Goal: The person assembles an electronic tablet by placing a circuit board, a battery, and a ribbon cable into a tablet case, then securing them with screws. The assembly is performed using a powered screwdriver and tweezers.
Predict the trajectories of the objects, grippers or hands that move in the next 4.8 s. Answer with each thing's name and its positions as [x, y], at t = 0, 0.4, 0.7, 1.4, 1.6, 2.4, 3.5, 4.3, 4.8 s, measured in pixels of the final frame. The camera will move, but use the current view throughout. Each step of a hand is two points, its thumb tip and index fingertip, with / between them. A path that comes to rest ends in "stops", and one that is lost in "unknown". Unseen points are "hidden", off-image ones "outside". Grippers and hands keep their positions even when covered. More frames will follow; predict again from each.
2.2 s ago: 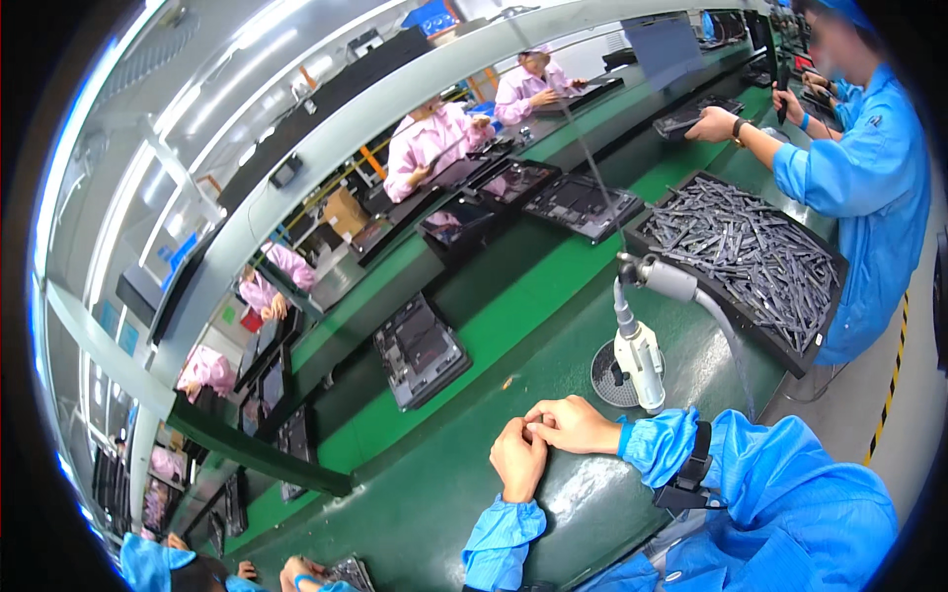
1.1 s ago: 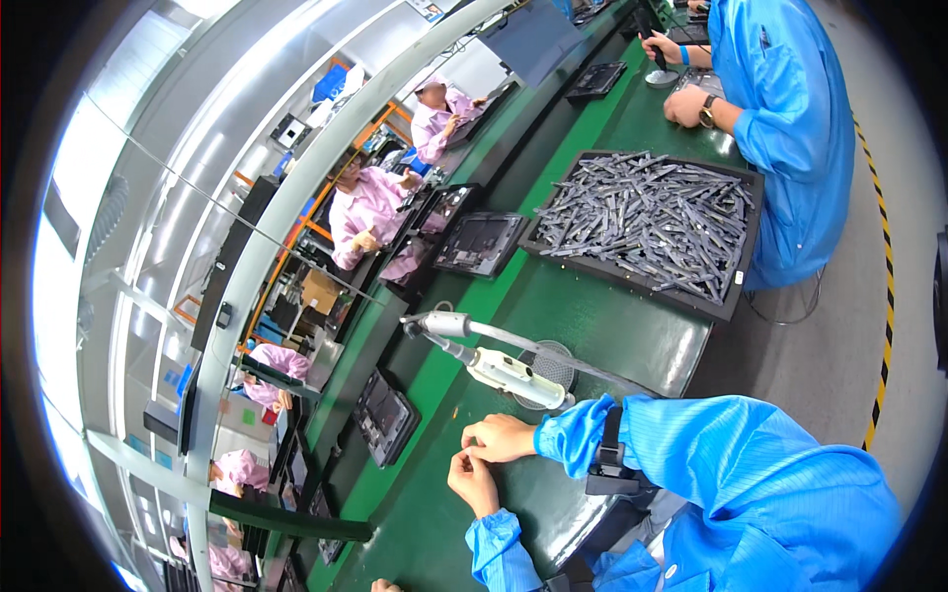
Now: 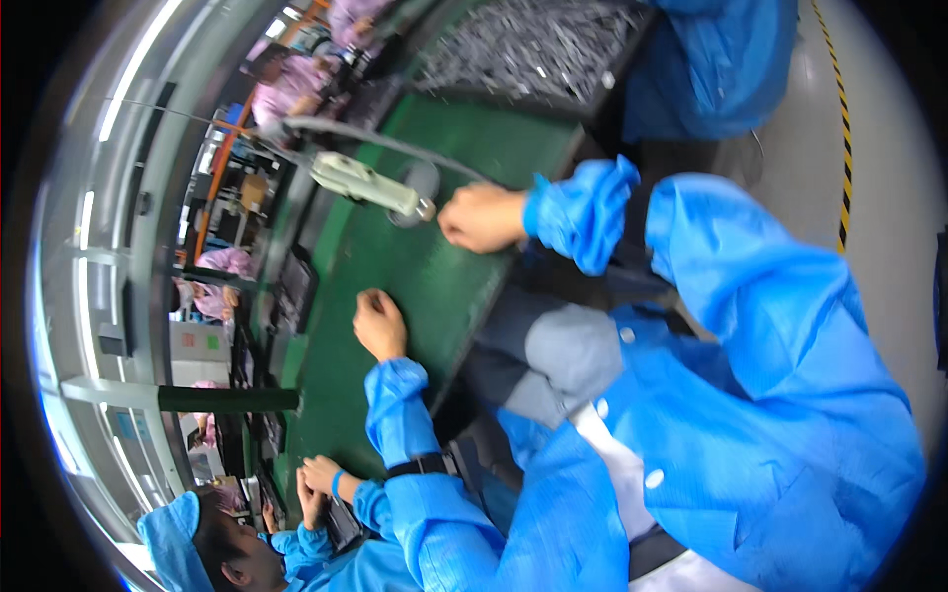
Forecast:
open gray tablet case with circuit board: [366, 104] [366, 104] [366, 104] [366, 104] [366, 104] [366, 104] [343, 143] [341, 296] [368, 301]
left hand: [382, 293]/[379, 296] [379, 296]/[375, 302] [371, 291]/[368, 301] [348, 282]/[357, 294] [356, 271]/[364, 281] [365, 266]/[370, 277] [360, 176]/[362, 190] [403, 350]/[401, 363] [398, 355]/[398, 349]
right hand: [454, 242]/[455, 239] [461, 262]/[468, 247] [462, 263]/[469, 250] [484, 268]/[497, 256] [460, 288]/[480, 274] [383, 304]/[395, 297] [402, 314]/[413, 312] [377, 265]/[380, 260] [401, 245]/[390, 241]

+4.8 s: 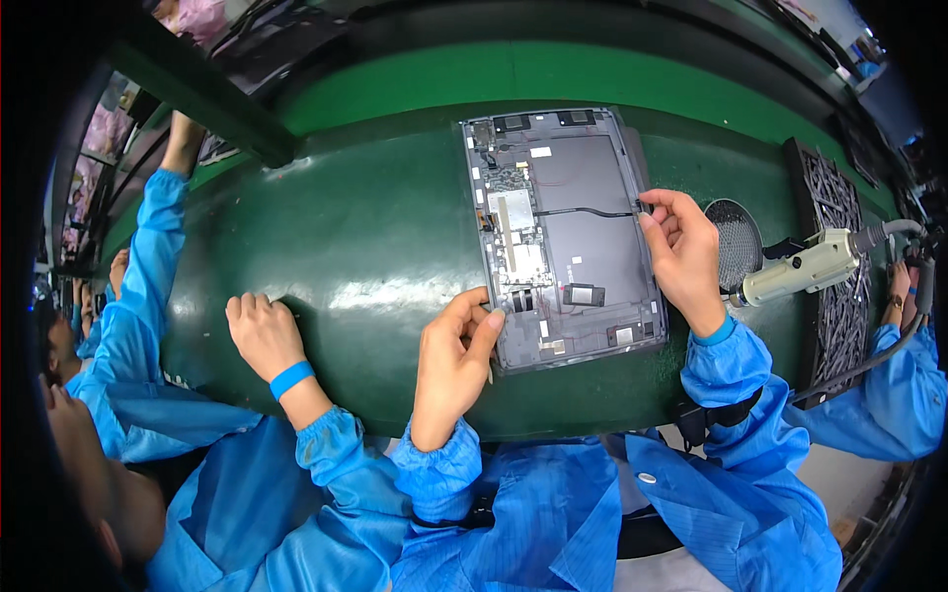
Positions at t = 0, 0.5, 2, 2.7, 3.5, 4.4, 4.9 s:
small black speaker module: [584, 295] [584, 295] [592, 277] hidden [530, 296] [551, 315] [552, 343]
left hand: [498, 317]/[494, 297] [490, 306]/[487, 284] [483, 343]/[467, 290] [526, 317]/[513, 289] [513, 307]/[492, 303] [523, 329]/[506, 319] [499, 304]/[488, 302]
right hand: [646, 222]/[644, 201] [652, 217]/[651, 207] [592, 290]/[592, 275] unknown

